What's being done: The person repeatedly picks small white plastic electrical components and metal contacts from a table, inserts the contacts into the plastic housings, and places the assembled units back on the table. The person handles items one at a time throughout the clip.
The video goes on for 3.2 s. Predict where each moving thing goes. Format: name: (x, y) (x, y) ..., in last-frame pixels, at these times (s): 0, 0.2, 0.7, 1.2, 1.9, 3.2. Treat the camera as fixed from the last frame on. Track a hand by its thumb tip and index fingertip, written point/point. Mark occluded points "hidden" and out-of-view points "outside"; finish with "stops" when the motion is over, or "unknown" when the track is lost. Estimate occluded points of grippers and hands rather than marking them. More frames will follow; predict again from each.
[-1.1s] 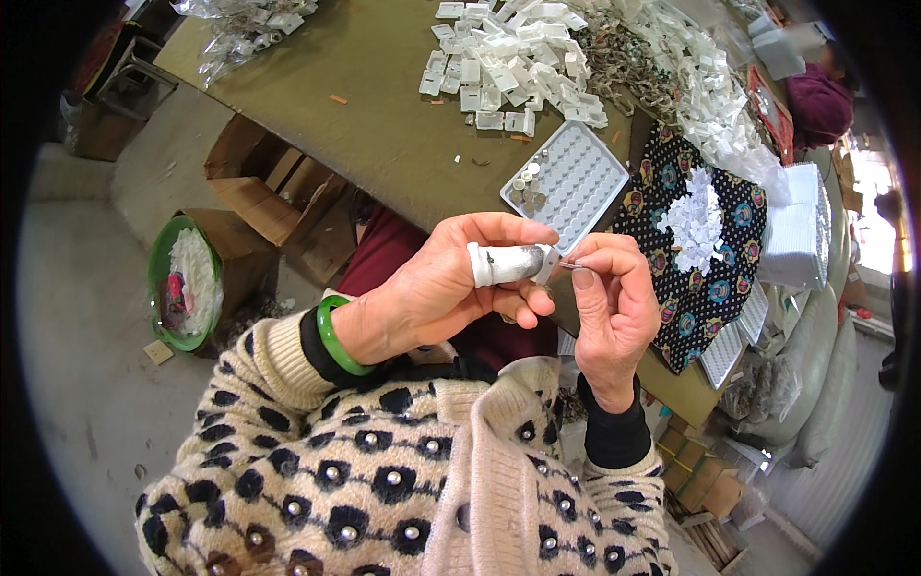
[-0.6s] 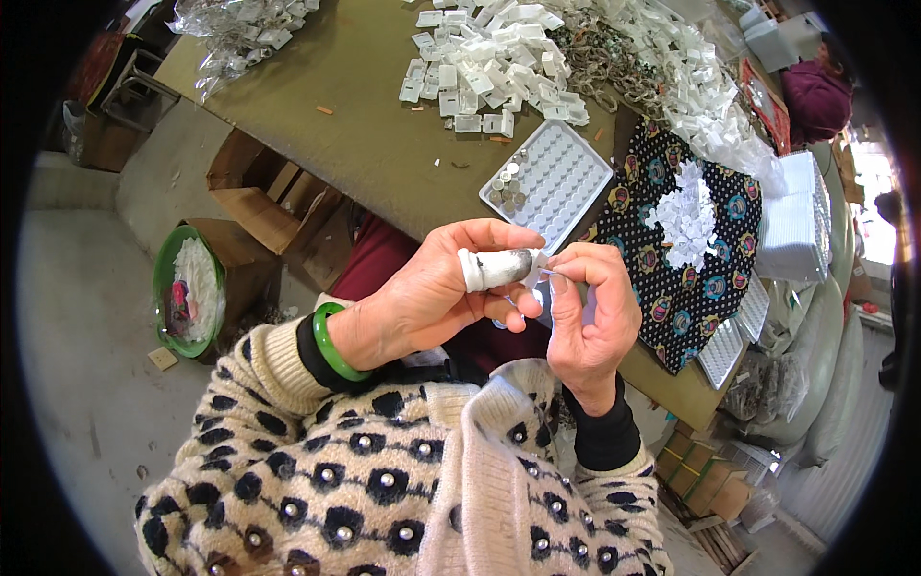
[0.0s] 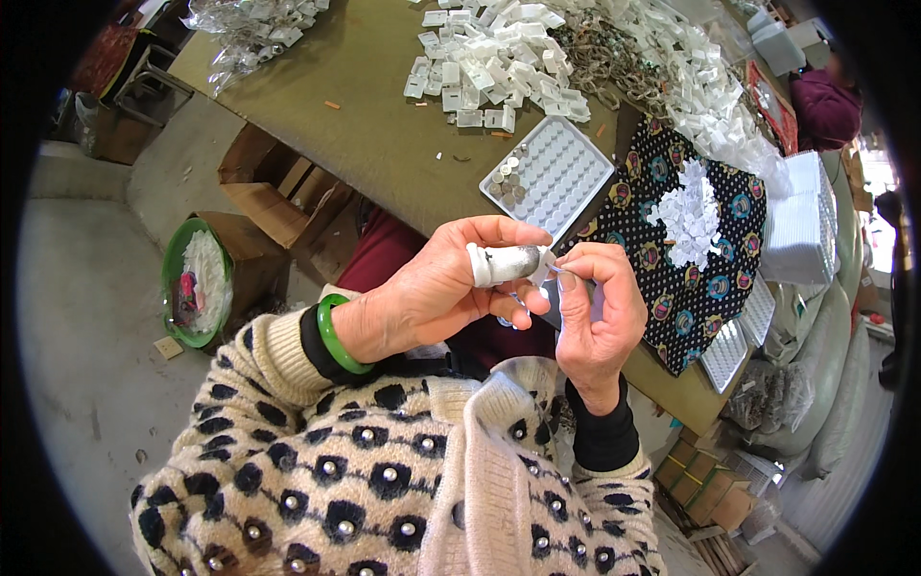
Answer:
thin metal contact strip: (557, 269) (555, 271) (558, 268) (543, 259) (502, 255) (494, 267)
left hand: (523, 246)/(544, 240) (527, 249)/(546, 241) (521, 247)/(541, 239) (512, 245)/(531, 241) (493, 227)/(501, 221) (492, 212)/(520, 208)
right hand: (563, 270)/(572, 266) (561, 274)/(568, 271) (567, 269)/(573, 266) (546, 269)/(554, 265) (618, 110)/(621, 112) (650, 108)/(630, 99)

